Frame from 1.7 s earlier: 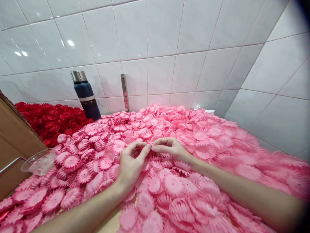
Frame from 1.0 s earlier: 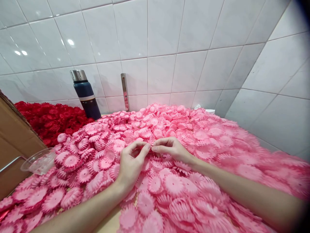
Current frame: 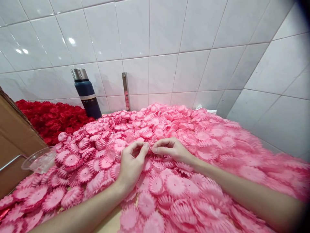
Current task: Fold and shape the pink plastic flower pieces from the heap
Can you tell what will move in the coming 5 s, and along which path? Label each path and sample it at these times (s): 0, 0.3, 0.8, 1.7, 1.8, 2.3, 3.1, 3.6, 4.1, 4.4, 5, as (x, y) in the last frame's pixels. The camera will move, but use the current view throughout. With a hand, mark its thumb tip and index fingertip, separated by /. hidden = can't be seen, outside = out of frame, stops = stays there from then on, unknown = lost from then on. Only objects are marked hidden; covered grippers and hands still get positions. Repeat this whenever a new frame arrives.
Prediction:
pink plastic flower piece: (151, 148) (151, 149) (151, 149) (161, 152) (149, 154) (148, 145) (157, 150) (152, 147) (152, 149) stops
right hand: (152, 151)/(152, 152) (155, 151)/(154, 152) (154, 149)/(154, 151) (164, 149)/(171, 153) (161, 144)/(169, 154) (152, 146)/(153, 150) (159, 147)/(168, 150) (157, 145)/(156, 148) stops

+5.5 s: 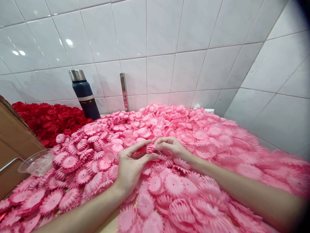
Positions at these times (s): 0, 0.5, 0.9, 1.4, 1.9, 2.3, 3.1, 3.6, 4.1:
left hand: (158, 154)/(153, 140) (147, 143)/(141, 135) (152, 146)/(144, 138) (158, 154)/(152, 141) (153, 147)/(147, 137) (152, 149)/(149, 138) (145, 143)/(137, 131) (156, 153)/(151, 137) (159, 155)/(154, 140)
right hand: (155, 147)/(155, 151) (157, 147)/(158, 152) (157, 146)/(158, 151) (154, 147)/(154, 150) (153, 144)/(154, 148) (153, 146)/(154, 148) (154, 144)/(160, 146) (156, 144)/(156, 149) (155, 150)/(155, 153)

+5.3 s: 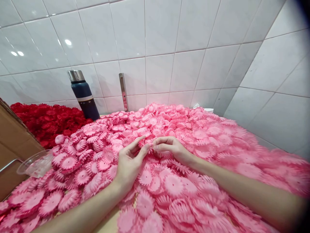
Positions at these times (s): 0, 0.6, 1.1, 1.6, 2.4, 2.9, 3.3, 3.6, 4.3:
pink plastic flower piece: (150, 146) (150, 146) (150, 146) (149, 147) (152, 145) (158, 147) (148, 144) (148, 143) (152, 149)
left hand: (150, 145)/(145, 134) (151, 147)/(149, 136) (149, 145)/(146, 135) (147, 145)/(148, 149) (143, 144)/(144, 146) (137, 140)/(137, 144) (145, 144)/(148, 144) (151, 148)/(149, 136) (144, 141)/(142, 137)
right hand: (155, 148)/(154, 148) (155, 146)/(153, 146) (155, 145)/(155, 149) (154, 147)/(154, 151) (156, 142)/(160, 154) (154, 149)/(164, 152) (152, 145)/(151, 146) (151, 145)/(152, 148) (154, 149)/(161, 151)

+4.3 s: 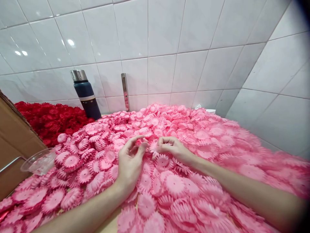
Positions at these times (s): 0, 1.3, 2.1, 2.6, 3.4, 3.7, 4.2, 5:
left hand: (146, 141)/(143, 136) (153, 148)/(150, 138) (155, 148)/(152, 137) (155, 149)/(154, 139) (156, 149)/(155, 139) (152, 146)/(151, 140) (147, 143)/(143, 140) (148, 143)/(142, 135)
right hand: (156, 149)/(162, 151) (158, 144)/(158, 148) (157, 146)/(158, 151) (157, 144)/(157, 149) (156, 146)/(155, 150) (158, 146)/(159, 151) (162, 148)/(164, 152) (155, 147)/(167, 150)

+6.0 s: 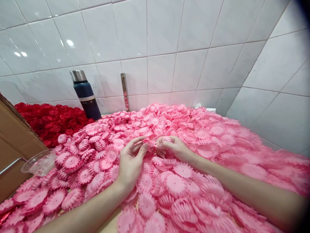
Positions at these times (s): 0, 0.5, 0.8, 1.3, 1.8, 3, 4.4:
left hand: (150, 145)/(148, 139) (151, 146)/(149, 139) (147, 143)/(142, 138) (152, 147)/(149, 140) (155, 149)/(153, 141) (155, 150)/(155, 140) (157, 151)/(156, 140)
right hand: (157, 145)/(161, 153) (157, 142)/(161, 154) (153, 146)/(157, 151) (157, 144)/(158, 149) (156, 146)/(156, 151) (157, 142)/(161, 151) (157, 144)/(155, 147)

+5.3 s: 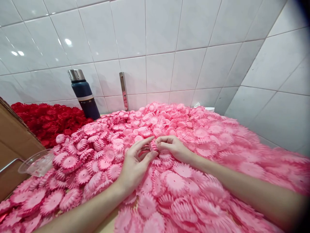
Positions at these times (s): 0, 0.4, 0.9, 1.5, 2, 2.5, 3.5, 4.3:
left hand: (158, 151)/(156, 138) (148, 143)/(145, 135) (146, 143)/(143, 135) (158, 152)/(156, 139) (158, 153)/(158, 140) (158, 153)/(158, 140) (158, 153)/(159, 141) (156, 149)/(154, 139)

